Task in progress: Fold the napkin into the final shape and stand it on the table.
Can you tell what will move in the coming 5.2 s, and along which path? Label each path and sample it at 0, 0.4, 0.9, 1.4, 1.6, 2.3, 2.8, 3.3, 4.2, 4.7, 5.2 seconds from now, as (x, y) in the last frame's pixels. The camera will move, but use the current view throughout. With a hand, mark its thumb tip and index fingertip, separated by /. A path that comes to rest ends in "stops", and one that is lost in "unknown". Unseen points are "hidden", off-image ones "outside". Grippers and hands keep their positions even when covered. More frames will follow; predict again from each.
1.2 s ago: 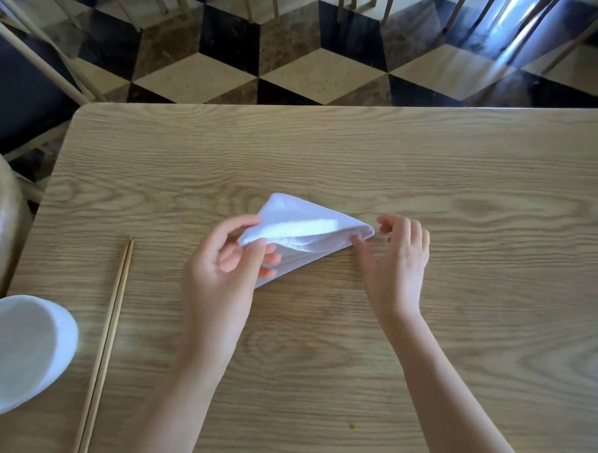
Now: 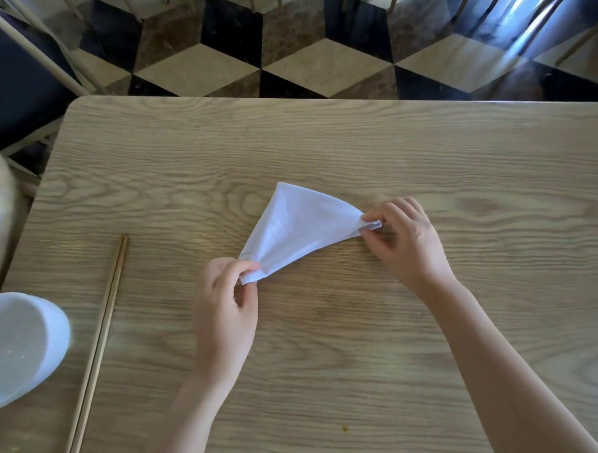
white cloth napkin: (299, 224) (301, 221) (301, 222) (303, 218) (306, 214) (313, 210) (311, 215) (316, 229) (319, 221) (323, 219) (328, 225)
left hand: (242, 280)/(256, 265) (241, 273)/(253, 258) (238, 278)/(248, 269) (264, 274)/(259, 263) (265, 271)/(267, 261) (302, 229)/(290, 195) (291, 222)/(264, 186) (321, 204)/(313, 198) (296, 238)/(256, 252) (292, 226)/(263, 242) (298, 227)/(266, 246)
right hand: (366, 226)/(367, 220) (358, 230)/(377, 225) (366, 224)/(370, 227) (377, 213)/(376, 196) (381, 206)/(376, 199) (292, 220)/(298, 190) (350, 214)/(354, 179) (343, 223)/(337, 207) (339, 211)/(335, 174) (361, 193)/(354, 186) (368, 196)/(366, 198)

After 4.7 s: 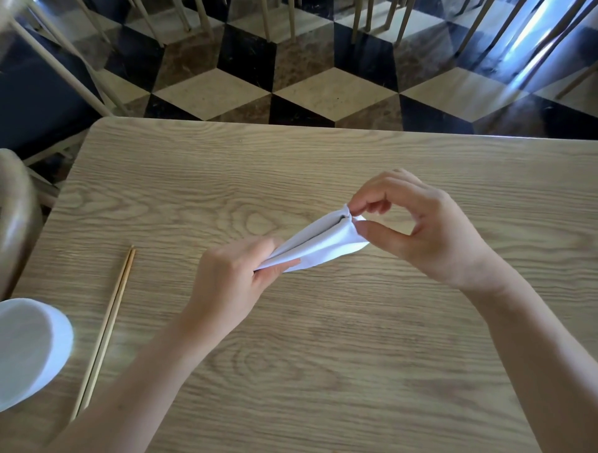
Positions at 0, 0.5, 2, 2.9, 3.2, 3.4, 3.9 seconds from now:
white cloth napkin: (320, 243) (324, 249) (203, 249) (170, 327) (176, 333) (184, 334) (187, 342)
left hand: (291, 248)/(263, 261) (296, 250)/(265, 266) (224, 320)/(197, 279) (160, 415)/(144, 392) (148, 419)/(137, 401) (151, 417)/(141, 400) (162, 429)/(152, 418)
right hand: (356, 221)/(349, 214) (362, 224)/(361, 225) (213, 236)/(213, 217) (196, 281)/(189, 270) (224, 296)/(227, 289) (245, 298)/(246, 288) (176, 268)/(183, 276)

